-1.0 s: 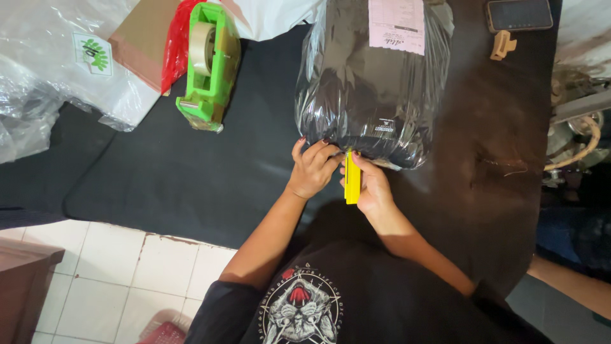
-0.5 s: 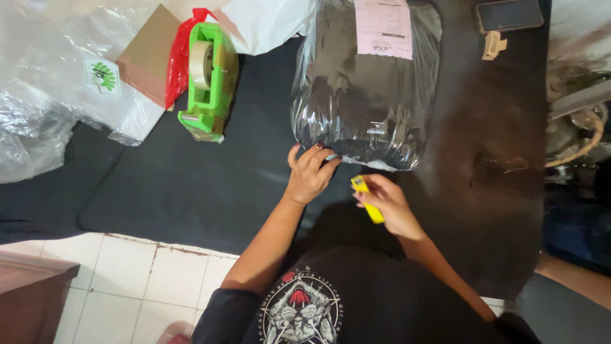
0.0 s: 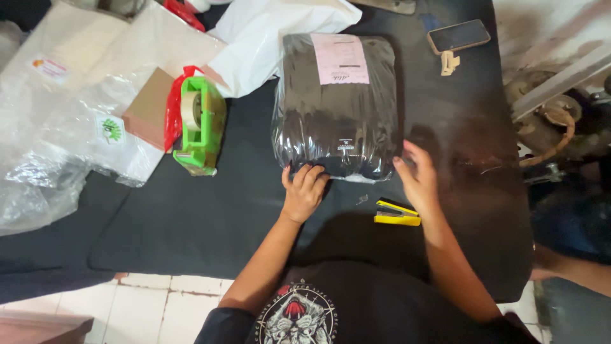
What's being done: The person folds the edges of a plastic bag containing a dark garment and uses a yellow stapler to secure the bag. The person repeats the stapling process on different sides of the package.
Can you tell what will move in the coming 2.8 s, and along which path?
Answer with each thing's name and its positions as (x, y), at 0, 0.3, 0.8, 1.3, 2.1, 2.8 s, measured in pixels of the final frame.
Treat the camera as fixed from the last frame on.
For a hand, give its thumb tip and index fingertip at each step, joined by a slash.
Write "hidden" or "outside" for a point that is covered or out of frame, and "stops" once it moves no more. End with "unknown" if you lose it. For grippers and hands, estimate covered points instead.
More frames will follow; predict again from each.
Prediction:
dark garment in clear plastic bag with pink label: (337, 107) (337, 110) (316, 125) (326, 129) (337, 123) (309, 130)
left hand: (324, 181)/(326, 175) (321, 186)/(316, 174) (285, 176)/(265, 156) (269, 177)/(251, 159) (267, 172)/(257, 149) (338, 187)/(323, 178)
right hand: (394, 161)/(406, 141) (350, 179)/(384, 150) (395, 123)/(402, 107) (411, 113)/(395, 116) (376, 197)/(385, 146) (335, 199)/(338, 167)

